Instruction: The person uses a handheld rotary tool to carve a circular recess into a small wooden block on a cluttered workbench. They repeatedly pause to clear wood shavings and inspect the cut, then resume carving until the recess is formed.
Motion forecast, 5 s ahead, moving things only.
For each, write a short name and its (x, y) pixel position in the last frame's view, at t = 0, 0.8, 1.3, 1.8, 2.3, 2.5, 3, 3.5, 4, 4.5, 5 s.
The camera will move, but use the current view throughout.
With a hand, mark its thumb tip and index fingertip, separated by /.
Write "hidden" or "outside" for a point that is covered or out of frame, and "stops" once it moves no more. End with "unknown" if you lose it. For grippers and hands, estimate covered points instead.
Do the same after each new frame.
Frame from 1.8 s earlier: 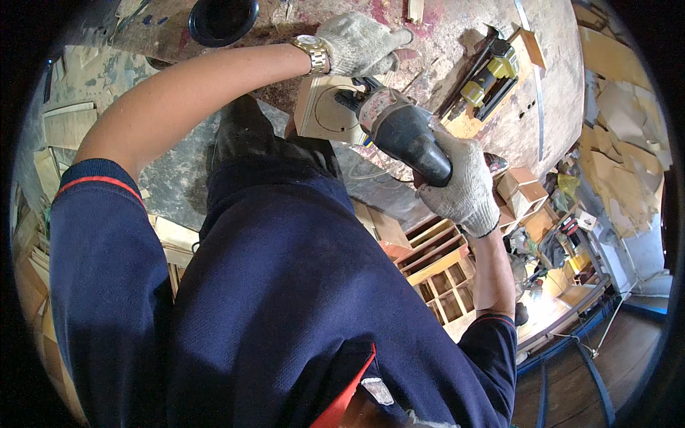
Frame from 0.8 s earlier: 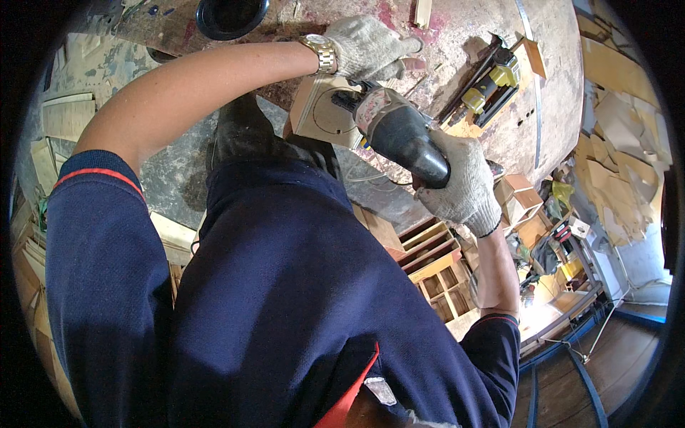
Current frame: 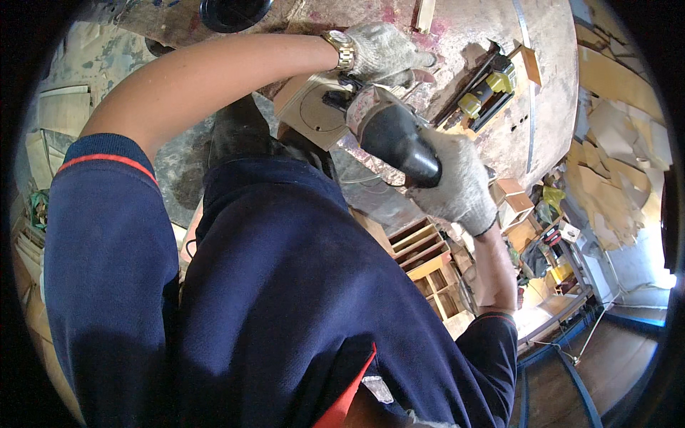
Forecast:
black and silver jigsaw: (390, 131) (384, 134) (387, 131) (387, 127) (384, 124) (385, 122) (396, 117) (400, 113) (400, 109) (400, 104) (400, 102)
wooden speaker box: (316, 109) (340, 85) (345, 85) (345, 85) (341, 82) (341, 82) (351, 82) (350, 83) (349, 81) (349, 80) (343, 85)
left hand: (409, 76)/(422, 64) (335, 131)/(306, 67) (325, 133)/(311, 65) (324, 131)/(311, 65) (322, 124)/(312, 60) (314, 114)/(316, 58) (322, 112)/(341, 47) (323, 117)/(340, 48) (316, 125)/(338, 50) (313, 122)/(336, 56) (308, 119)/(316, 59)
right hand: (413, 182)/(415, 150) (396, 181)/(400, 155) (395, 175)/(401, 153) (398, 173)/(402, 149) (395, 173)/(399, 145) (401, 171)/(402, 145) (412, 166)/(414, 143) (417, 162)/(422, 141) (423, 160)/(425, 133) (426, 157)/(425, 128) (421, 151)/(423, 119)

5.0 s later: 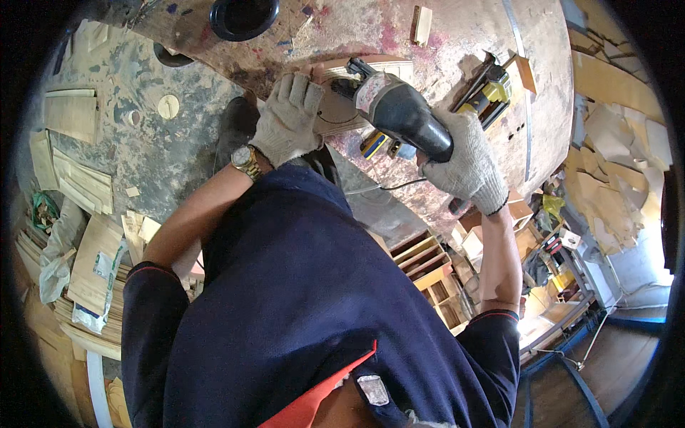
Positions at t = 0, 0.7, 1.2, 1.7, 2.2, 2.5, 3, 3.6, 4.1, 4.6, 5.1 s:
black and silver jigsaw: (400, 111) (390, 137) (392, 131) (395, 124) (396, 116) (396, 112) (397, 107) (395, 102) (393, 96) (393, 102) (398, 132)
wooden speaker box: (347, 96) (336, 110) (335, 107) (336, 109) (339, 111) (343, 112) (347, 112) (348, 114) (350, 114) (343, 114) (334, 124)
left hand: (313, 129)/(321, 72) (327, 64)/(317, 67) (331, 67)/(321, 60) (329, 65)/(318, 64) (331, 63)/(322, 59) (330, 62)/(322, 58) (332, 58)/(321, 56) (334, 60)/(323, 58) (332, 59)/(325, 55) (314, 71)/(314, 67) (342, 62)/(333, 63)
right hand: (420, 157)/(422, 127) (397, 176)/(402, 162) (403, 173)/(404, 156) (409, 169)/(411, 149) (415, 162)/(418, 142) (417, 156)/(421, 134) (421, 150)/(423, 124) (426, 145)/(422, 121) (430, 140)/(425, 113) (422, 141)/(420, 124) (407, 172)/(407, 154)

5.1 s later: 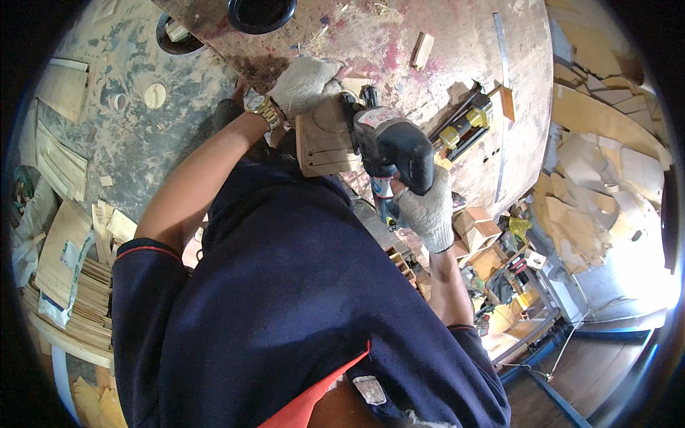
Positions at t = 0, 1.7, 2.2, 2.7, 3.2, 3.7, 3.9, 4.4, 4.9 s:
black and silver jigsaw: (392, 146) (395, 128) (389, 139) (381, 163) (384, 158) (388, 150) (389, 147) (391, 140) (392, 134)
left hand: (346, 74)/(335, 74) (339, 56)/(332, 72) (365, 60)/(349, 71) (333, 79)/(324, 77) (329, 84)/(318, 88) (328, 87)/(317, 87) (330, 85)/(320, 85) (332, 84)/(324, 80) (332, 86)/(323, 79)
right hand: (396, 184)/(397, 167) (415, 170)/(416, 149) (396, 177)/(396, 160) (380, 197)/(384, 185) (387, 196)/(390, 182) (396, 193)/(399, 171) (402, 187)/(402, 169) (406, 185)/(410, 165) (410, 180)/(412, 157)

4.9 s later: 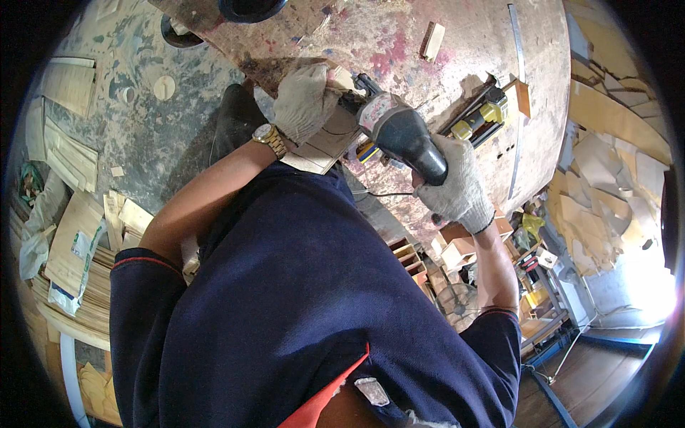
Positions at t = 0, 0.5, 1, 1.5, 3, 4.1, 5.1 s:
black and silver jigsaw: (398, 129) (400, 125) (398, 122) (396, 124) (432, 212) (405, 214) (400, 212)
wooden speaker box: (325, 126) (326, 126) (328, 126) (327, 126) (353, 93) stops
round black plastic speaker port: (254, 5) (254, 5) (254, 5) (254, 5) outside outside (371, 74)
left hand: (337, 78)/(328, 71) (337, 77)/(326, 78) (335, 81)/(327, 75) (336, 82)/(328, 73) (283, 2)/outside (267, 2)/outside (355, 106)/(402, 63)
right hand: (416, 178)/(419, 153) (428, 168)/(430, 151) (424, 163)/(425, 146) (415, 170)/(418, 146) (417, 236)/(424, 233) (391, 232)/(391, 230) (385, 229)/(385, 229)

